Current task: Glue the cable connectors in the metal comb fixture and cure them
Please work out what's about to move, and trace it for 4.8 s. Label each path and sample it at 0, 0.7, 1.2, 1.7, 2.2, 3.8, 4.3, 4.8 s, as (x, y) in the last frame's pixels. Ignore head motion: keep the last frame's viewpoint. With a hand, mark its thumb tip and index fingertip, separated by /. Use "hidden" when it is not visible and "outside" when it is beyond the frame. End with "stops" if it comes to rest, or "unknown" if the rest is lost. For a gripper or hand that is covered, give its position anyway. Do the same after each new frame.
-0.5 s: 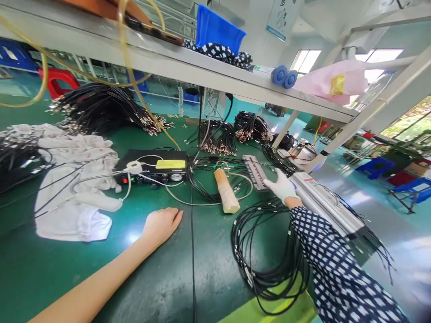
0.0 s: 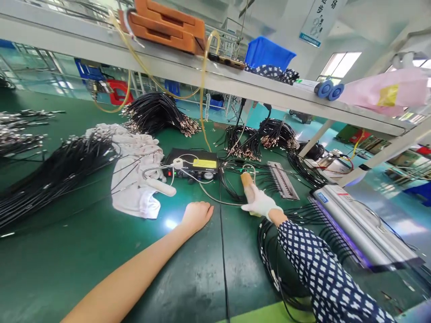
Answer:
tape-wrapped glue syringe: (250, 189) (267, 287) (251, 233) (230, 188) stops
metal comb fixture: (281, 181) (281, 181) (281, 181) (281, 181) (281, 181) hidden (203, 303) (193, 293)
slotted metal cover plate: (284, 180) (284, 180) (284, 180) (284, 180) (284, 180) hidden (202, 298) (190, 294)
looped bundle of black cables: (232, 182) (243, 186) (257, 184) (254, 182) (250, 180) (282, 251) outside outside
left hand: (212, 206)/(207, 213) (227, 184)/(223, 184) (255, 163)/(256, 165) unknown
right hand: (244, 204)/(253, 183) outside/(268, 262) (255, 235)/(246, 218) (222, 207)/(223, 193) (274, 191)/(294, 186) unknown

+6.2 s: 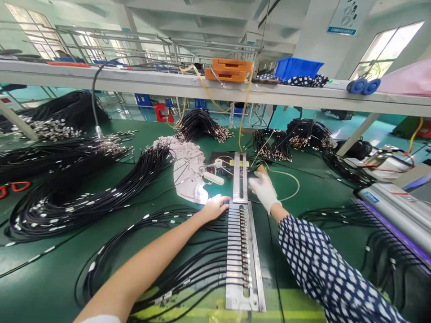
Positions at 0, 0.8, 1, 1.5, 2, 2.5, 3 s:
looped bundle of black cables: (155, 265) (161, 266) (161, 265) (158, 261) (159, 259) (163, 255) (167, 235)
left hand: (229, 205)/(231, 201) (194, 228)/(188, 225) (195, 223)/(187, 222) (185, 218)/(177, 223) (186, 300)/(189, 284) (213, 268)/(199, 278) (199, 243)/(186, 258)
right hand: (249, 178)/(252, 173) (250, 215)/(248, 215) (249, 216)/(248, 212) (249, 216)/(248, 207) stops

